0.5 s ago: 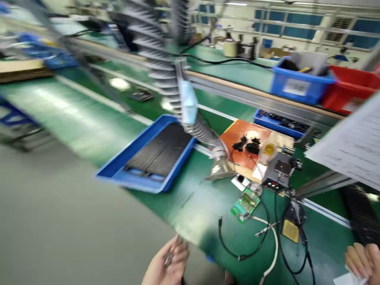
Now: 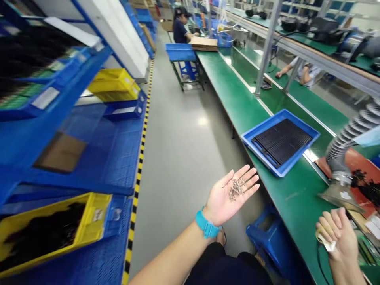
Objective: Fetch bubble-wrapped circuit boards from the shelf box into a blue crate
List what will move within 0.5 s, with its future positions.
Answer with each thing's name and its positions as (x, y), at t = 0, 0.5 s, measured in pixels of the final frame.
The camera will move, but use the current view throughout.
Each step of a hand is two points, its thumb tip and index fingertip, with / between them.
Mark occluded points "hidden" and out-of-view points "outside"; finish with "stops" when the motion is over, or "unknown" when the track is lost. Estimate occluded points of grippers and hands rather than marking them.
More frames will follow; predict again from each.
handful of small metal parts: (236, 188) (132, 158)
small white packet: (325, 241) (244, 166)
left hand: (236, 173)/(249, 169) (121, 141)/(147, 134)
right hand: (342, 213)/(343, 233) (248, 142)/(249, 153)

